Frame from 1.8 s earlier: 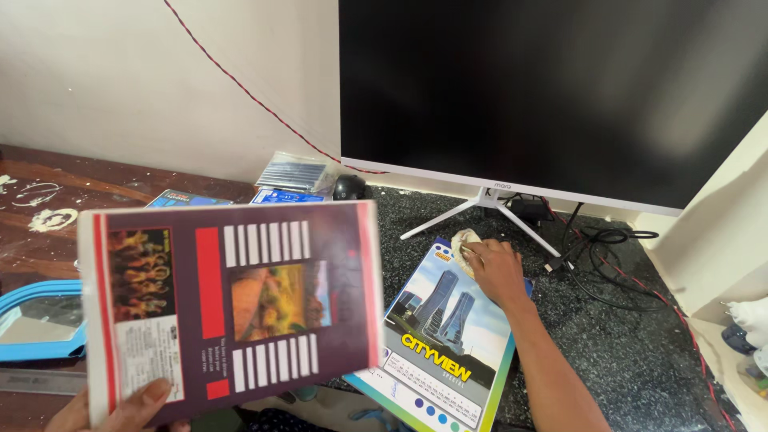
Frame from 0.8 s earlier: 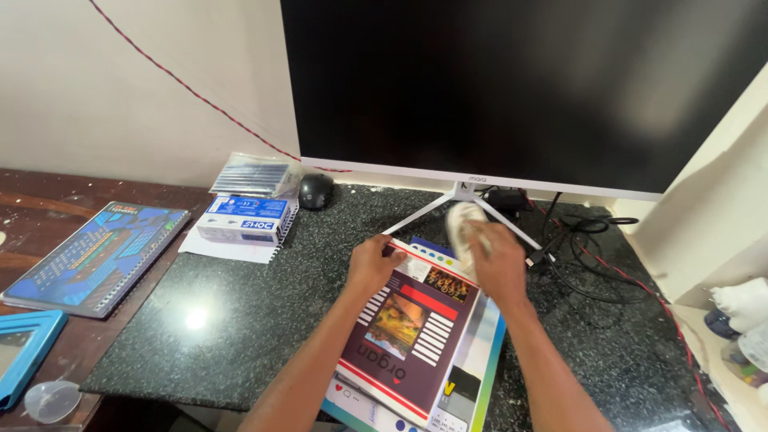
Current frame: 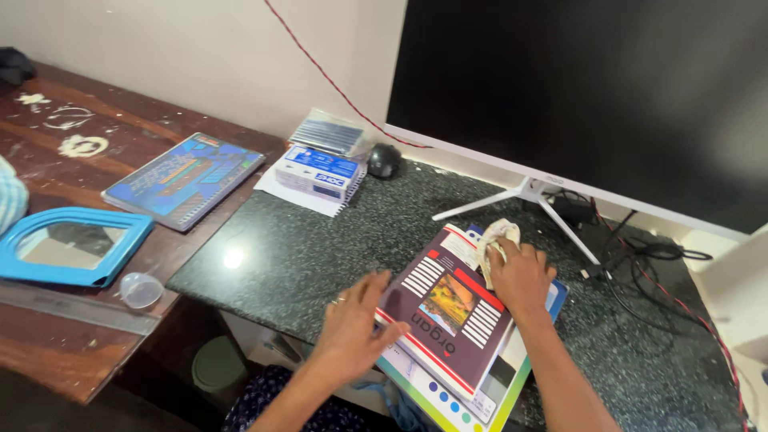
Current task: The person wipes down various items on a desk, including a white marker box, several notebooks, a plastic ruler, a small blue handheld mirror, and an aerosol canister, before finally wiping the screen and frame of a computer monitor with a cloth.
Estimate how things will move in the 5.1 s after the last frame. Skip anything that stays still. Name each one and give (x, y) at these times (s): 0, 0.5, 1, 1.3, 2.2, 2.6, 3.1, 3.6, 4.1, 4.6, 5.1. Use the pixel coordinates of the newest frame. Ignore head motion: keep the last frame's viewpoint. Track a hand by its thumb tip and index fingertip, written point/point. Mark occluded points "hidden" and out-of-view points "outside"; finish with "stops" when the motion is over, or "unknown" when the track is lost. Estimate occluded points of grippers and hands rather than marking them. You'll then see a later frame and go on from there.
maroon 'organ' notebook: (450, 306) (418, 228) stops
blue and black spiral notebook: (186, 179) (186, 179) (180, 171) (184, 128) (457, 307) (436, 318) (433, 318) (438, 306) (475, 268) (428, 314) (404, 309)
white and yellow wiping cloth: (497, 244) (487, 237) (479, 236) (479, 236) (537, 236) (454, 277) (437, 240) (447, 334) (533, 337) (548, 349) (441, 243)
left hand: (404, 327)/(383, 269) (239, 224)/(216, 211) (209, 209)/(212, 211) (171, 134)/(166, 131) (375, 273)/(384, 255) (370, 276)/(372, 267) (373, 271)/(374, 268) (387, 270)/(375, 268) (465, 228)/(450, 203) (420, 376)/(436, 351) (427, 389)/(424, 371)
right hand: (491, 251)/(499, 241) (480, 243)/(491, 236) (474, 242)/(484, 235) (473, 243)/(484, 236) (533, 243)/(540, 229) (462, 276)/(462, 243) (434, 255)/(443, 232) (447, 374)/(445, 336) (542, 345)/(536, 334) (562, 349)/(553, 336) (446, 258)/(449, 236)

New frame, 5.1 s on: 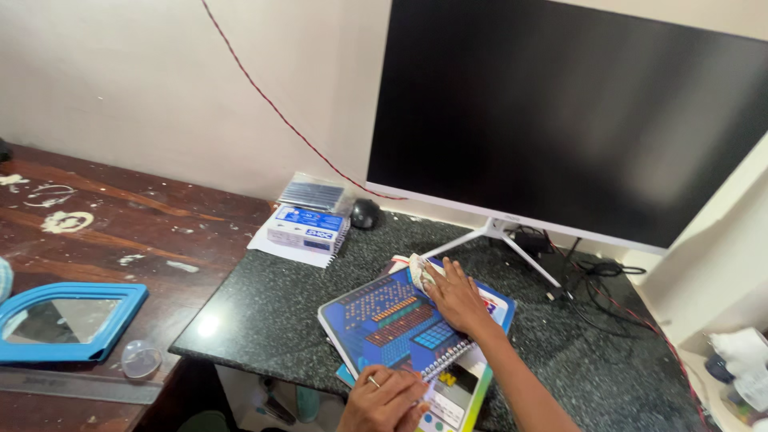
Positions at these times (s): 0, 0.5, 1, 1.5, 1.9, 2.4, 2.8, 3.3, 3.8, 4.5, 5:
maroon 'organ' notebook: (398, 262) (398, 262) (398, 262) (398, 262) (398, 262) (398, 262) (398, 262) (398, 262) (398, 262) (403, 374) (405, 381)
colorful Cityview drawing book: (458, 384) (458, 384) (458, 384) (458, 384) (458, 384) (458, 384) (458, 384) (458, 384) (458, 384) (457, 419) (425, 406)
blue and black spiral notebook: (398, 324) (404, 308) (398, 317) (404, 330) (411, 326) (417, 276) (402, 308) (414, 316) (418, 313) (423, 317) (424, 325)
white and yellow wiping cloth: (421, 272) (314, 361) (479, 295) (511, 310) (499, 311) (506, 311) (502, 313) (495, 317) (483, 317) (480, 316) (487, 319)
left hand: (424, 403)/(419, 387) (420, 391)/(421, 381) (418, 393)/(426, 374) (396, 346)/(374, 313) (355, 312)/(310, 280) (394, 207)/(392, 211) (443, 347)/(441, 342) (382, 314)/(364, 297) (356, 305)/(357, 295) (380, 317)/(366, 300) (395, 322)/(370, 292)
right hand: (427, 285)/(427, 266) (332, 367)/(316, 354) (484, 311)/(487, 298) (515, 320)/(516, 313) (504, 322)/(506, 312) (510, 320)/(513, 309) (506, 324)/(511, 314) (500, 327)/(504, 317) (492, 333)/(493, 318) (481, 342)/(480, 316) (494, 335)/(496, 313)

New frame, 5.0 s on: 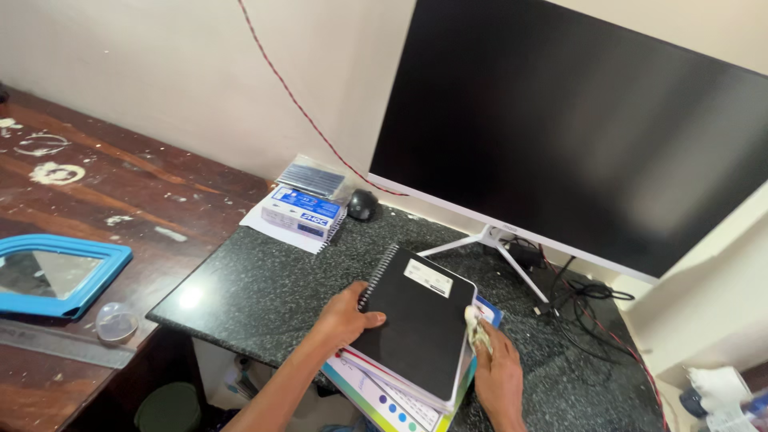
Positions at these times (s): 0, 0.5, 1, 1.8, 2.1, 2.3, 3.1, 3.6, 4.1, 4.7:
maroon 'organ' notebook: (384, 377) (364, 380) (341, 343) (297, 272) (310, 383) (314, 393) (312, 390) (201, 370) stops
colorful Cityview drawing book: (402, 406) (481, 308) (459, 319) (412, 286) (413, 285) (409, 286) (412, 283) (418, 291) stops
blue and black spiral notebook: (412, 324) (424, 320) (393, 349) (354, 323) (357, 322) (361, 327) (368, 327) (364, 306) stops
white and yellow wiping cloth: (475, 328) (474, 321) (450, 345) (405, 307) (406, 306) (404, 305) (408, 302) (444, 299) (241, 297) (232, 214)
left hand: (382, 317)/(362, 283) (381, 330)/(360, 293) (349, 371)/(334, 330) (310, 345)/(293, 303) (319, 333)/(293, 301) (321, 352)/(288, 318) (324, 414)/(300, 322) (334, 402)/(303, 317) (235, 280)/(226, 265) (248, 236)/(258, 227)
right hand: (480, 345)/(485, 323) (476, 341)/(475, 313) (457, 368)/(455, 340) (411, 327)/(407, 305) (412, 326)/(406, 305) (412, 327)/(405, 306) (419, 324)/(412, 305) (443, 308)/(456, 281) (346, 302)/(343, 264) (372, 295)/(368, 273)

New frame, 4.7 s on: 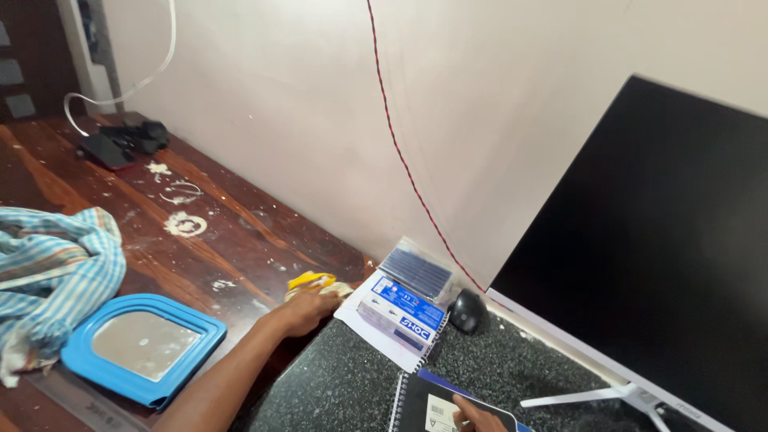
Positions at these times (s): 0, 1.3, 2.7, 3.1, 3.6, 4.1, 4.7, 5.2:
white and yellow wiping cloth: (317, 287) (266, 364) outside outside outside outside outside outside
small clear plastic cup: hidden hidden (207, 408) outside outside outside (363, 418) (449, 328)
left hand: (329, 315)/(340, 304) (259, 338)/(269, 314) (221, 422)/(199, 391) outside outside outside outside/(365, 402) (455, 338)/(456, 320)
right hand: (454, 418)/(454, 389) (451, 421)/(452, 396) outside outside outside outside outside outside

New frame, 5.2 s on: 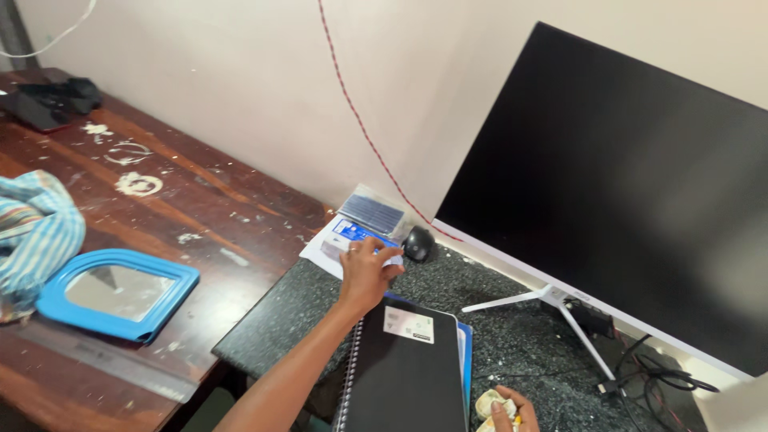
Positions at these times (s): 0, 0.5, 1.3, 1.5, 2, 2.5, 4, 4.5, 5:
maroon 'organ' notebook: hidden hidden outside outside outside hidden (278, 240) (242, 249) (242, 249)
colorful Cityview drawing book: (464, 360) (464, 360) outside outside outside (414, 399) (229, 248) (222, 252) (222, 252)
blue and black spiral notebook: (404, 370) (404, 370) (393, 394) (394, 394) (402, 409) (336, 412) (270, 212) (276, 209) (268, 216)
white and yellow wiping cloth: (494, 410) (492, 420) outside outside outside outside hidden hidden hidden
small clear plastic cup: (394, 258) (410, 267) (399, 265) stops
left hand: (398, 265)/(398, 250) (410, 264)/(416, 247) (330, 405)/(323, 415) (354, 416)/(327, 394) (362, 416)/(342, 390) outside/(283, 409) (240, 212)/(238, 205) (246, 205)/(216, 199) (256, 214)/(217, 198)
right hand: (494, 397)/(502, 385) (494, 410)/(500, 398) outside outside outside (475, 420)/(467, 402) unknown

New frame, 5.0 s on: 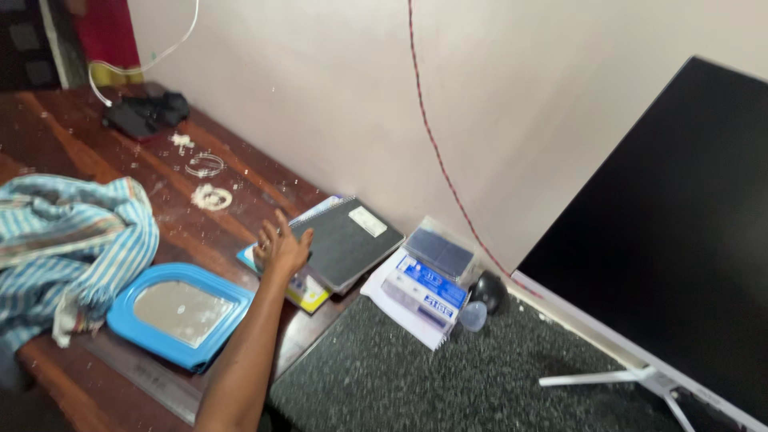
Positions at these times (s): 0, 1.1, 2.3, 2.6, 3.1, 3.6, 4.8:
white and yellow wiping cloth: hidden outside outside outside outside outside (512, 418)
clear plastic ruler: (144, 378) (148, 373) outside outside outside (400, 406) (336, 243)
left hand: (312, 228)/(275, 206) (159, 296)/(142, 274) outside outside outside outside (297, 238)/(302, 222)
right hand: (496, 418)/(496, 403) outside outside outside outside outside outside/(506, 413)

